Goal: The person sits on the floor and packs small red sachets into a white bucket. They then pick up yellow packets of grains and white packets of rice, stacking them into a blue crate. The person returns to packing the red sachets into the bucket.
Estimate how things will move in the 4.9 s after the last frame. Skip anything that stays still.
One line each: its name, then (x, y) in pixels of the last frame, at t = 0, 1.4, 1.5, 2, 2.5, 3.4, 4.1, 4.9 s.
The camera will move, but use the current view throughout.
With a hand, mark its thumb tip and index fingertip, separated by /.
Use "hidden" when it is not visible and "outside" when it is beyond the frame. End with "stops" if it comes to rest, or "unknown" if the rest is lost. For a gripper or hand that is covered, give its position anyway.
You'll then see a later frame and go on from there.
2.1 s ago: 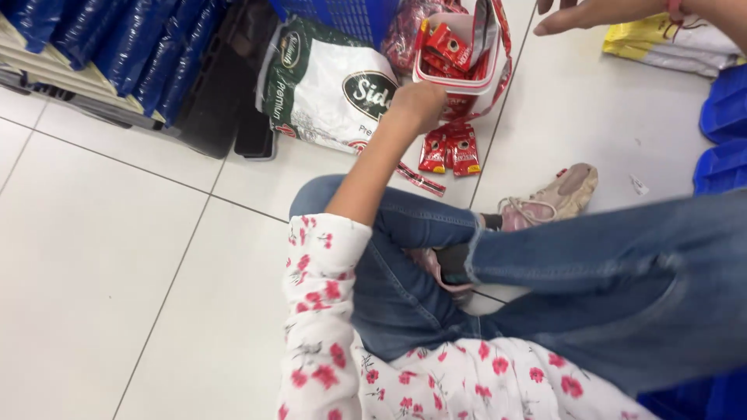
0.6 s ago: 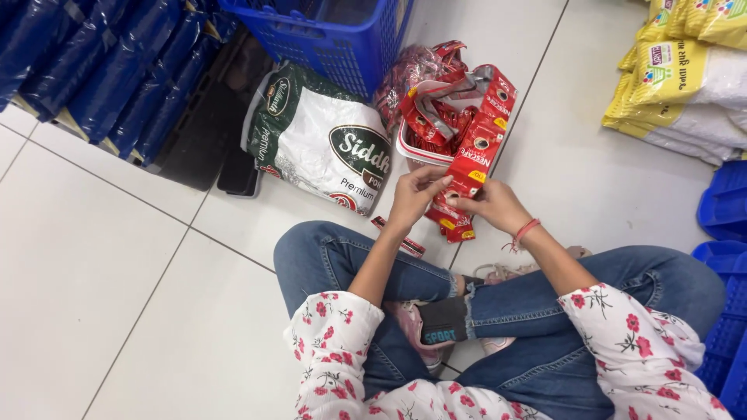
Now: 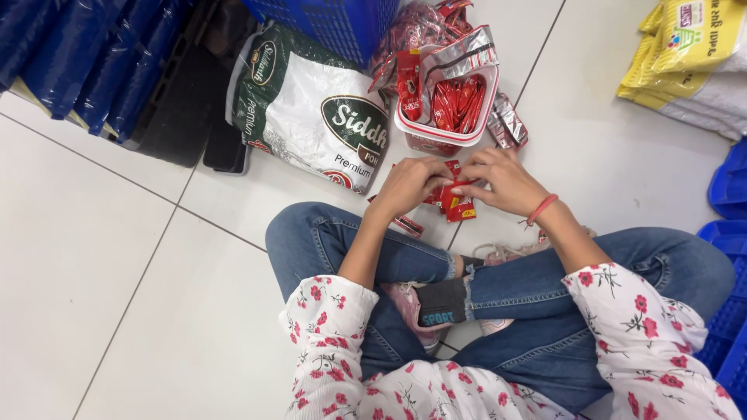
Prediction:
long strip of red Nescafe sachets: (504, 119) (508, 132) (510, 130) (519, 126) (518, 132) (515, 128) (509, 101) (513, 131)
red Nescafe sachet: hidden hidden hidden hidden hidden (433, 179) (423, 191) (423, 191)
left hand: (447, 182)/(448, 176) (450, 189)/(449, 179) (451, 194)/(448, 182) (453, 197)/(455, 187) (451, 196)/(451, 184) (440, 181)/(442, 175) (446, 166)/(447, 157) (461, 186)/(458, 181)
right hand: (458, 195)/(463, 182) (462, 195)/(462, 181) (462, 207)/(466, 183) (467, 196)/(466, 188) (463, 202)/(469, 188) (471, 186)/(478, 176) (480, 188)/(480, 170) (471, 189)/(469, 180)

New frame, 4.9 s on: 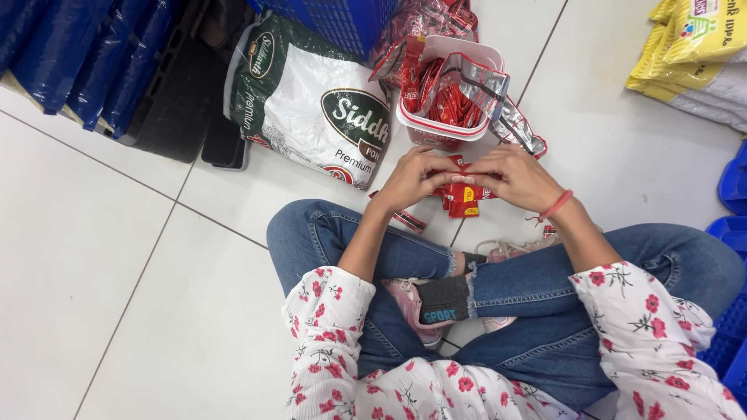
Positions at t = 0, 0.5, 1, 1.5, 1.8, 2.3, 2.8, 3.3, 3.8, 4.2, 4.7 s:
long strip of red Nescafe sachets: (511, 123) (514, 119) (503, 117) (515, 120) (513, 119) (511, 119) (517, 108) (513, 102) (494, 99) (525, 109) (517, 102)
red Nescafe sachet: hidden hidden hidden hidden hidden hidden hidden (432, 165) (440, 218) stops
left hand: (459, 179)/(457, 174) (459, 169)/(461, 160) (460, 178)/(461, 175) (453, 188)/(456, 176) (450, 179)/(458, 169) (456, 194)/(455, 176) (450, 187)/(457, 177) (435, 175)/(435, 167) (461, 166)/(459, 155) (456, 173)/(449, 133) (461, 183)/(458, 169)
right hand: (470, 181)/(467, 173) (471, 171)/(478, 165) (470, 182)/(469, 177) (468, 189)/(468, 181) (473, 183)/(470, 178) (464, 194)/(468, 181) (473, 186)/(471, 177) (494, 163)/(495, 156) (468, 170)/(470, 140) (488, 182)/(492, 175) (476, 179)/(482, 170)

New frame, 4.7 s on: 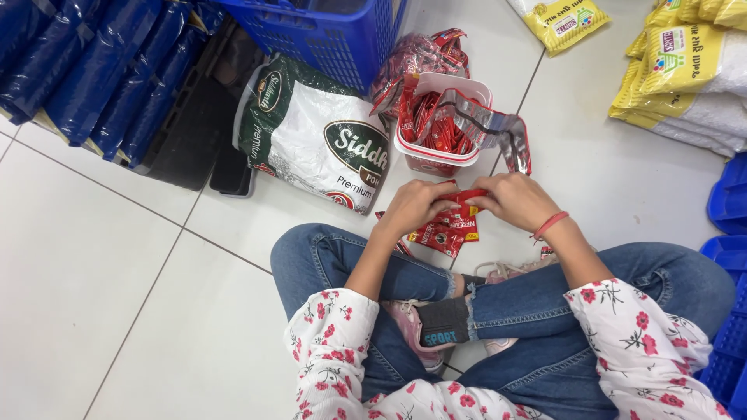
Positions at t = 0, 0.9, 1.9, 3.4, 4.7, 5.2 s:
long strip of red Nescafe sachets: (507, 131) (477, 137) (492, 136) (520, 128) (502, 131) (485, 135)
left hand: (457, 206)/(454, 193) (454, 208)/(459, 211) (452, 205)/(452, 196) (446, 215)/(451, 210) (461, 197)/(458, 184) (447, 174)/(414, 125)
right hand: (472, 203)/(477, 194) (465, 212)/(466, 213) (464, 196)/(463, 191) (471, 216)/(462, 211) (468, 195)/(466, 171) (486, 183)/(487, 170)

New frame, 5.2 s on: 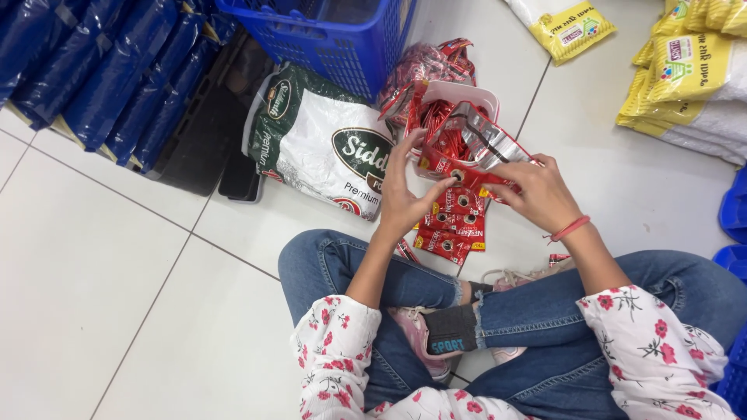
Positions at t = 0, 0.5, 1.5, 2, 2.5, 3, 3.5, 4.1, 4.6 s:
long strip of red Nescafe sachets: (490, 142) (488, 146) (479, 147) (484, 149) (488, 148) (487, 147) (502, 129) (479, 157) (437, 158)
red Nescafe sachet: hidden hidden hidden hidden hidden hidden (426, 187) (445, 221) hidden
left hand: (452, 180)/(420, 131) (457, 202)/(454, 194) (456, 199)/(456, 190) (448, 213)/(460, 203) (462, 220)/(457, 205) (454, 215)/(464, 201) (433, 188)/(441, 182) (454, 182)/(469, 182) (467, 200)/(477, 191)
right hand: (491, 190)/(492, 177) (476, 202)/(479, 194) (470, 213)/(469, 195) (485, 212)/(469, 206) (477, 213)/(470, 208) (486, 216)/(479, 212) (503, 171)/(510, 170) (466, 226)/(454, 220) (449, 252)/(445, 242)

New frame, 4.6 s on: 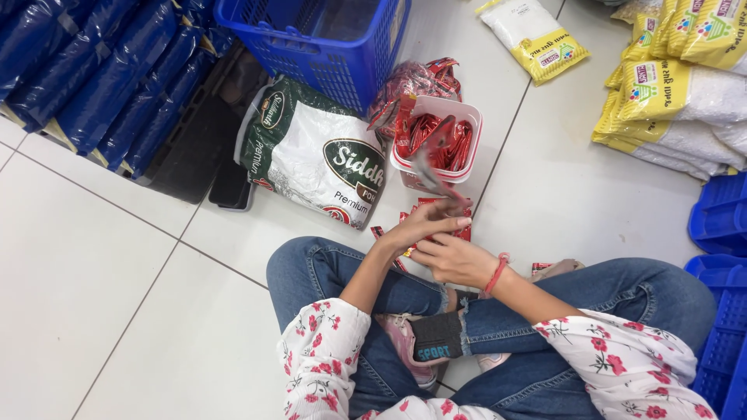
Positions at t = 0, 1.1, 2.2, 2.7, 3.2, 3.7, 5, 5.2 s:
long strip of red Nescafe sachets: (434, 177) (495, 143) (513, 135) (514, 136) (513, 142) stops
left hand: (462, 217)/(472, 210) (446, 234)/(450, 226) (456, 211)/(458, 206) (453, 216)/(455, 211) (450, 201)/(447, 198) (451, 223)/(450, 215) (458, 218)/(456, 213) (454, 219)/(451, 210)
right hand: (444, 268)/(440, 258) (473, 230)/(479, 223) (468, 216)/(470, 209) (471, 216)/(465, 211) (465, 214)/(468, 200) (467, 227)/(464, 224) (474, 219)/(468, 214) (469, 219)/(463, 212)

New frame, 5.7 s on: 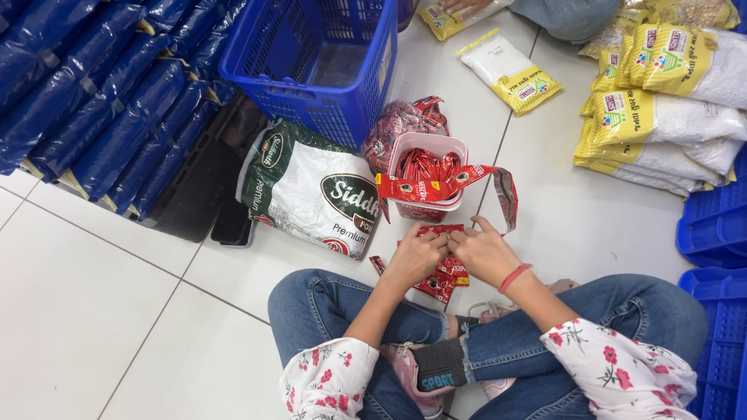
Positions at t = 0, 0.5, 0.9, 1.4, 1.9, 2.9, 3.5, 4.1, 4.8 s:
long strip of red Nescafe sachets: (495, 175) (494, 168) (496, 178) (494, 168) (495, 177) (490, 170) (460, 223) (459, 251) (447, 242)
left hand: (440, 251)/(439, 253) (427, 242)/(439, 235) (441, 251)/(443, 241) (435, 251)/(445, 244) (440, 254)/(443, 244) (459, 255)/(460, 223) (452, 231)/(451, 223) (453, 255)/(446, 239) (425, 224)/(416, 202)
right hand: (460, 250)/(458, 246) (457, 240)/(447, 236) (459, 246)/(455, 241) (466, 247)/(459, 246) (452, 254)/(456, 249) (449, 244)/(446, 235) (491, 236)/(499, 233) (470, 254)/(471, 244) (467, 232)/(463, 226)

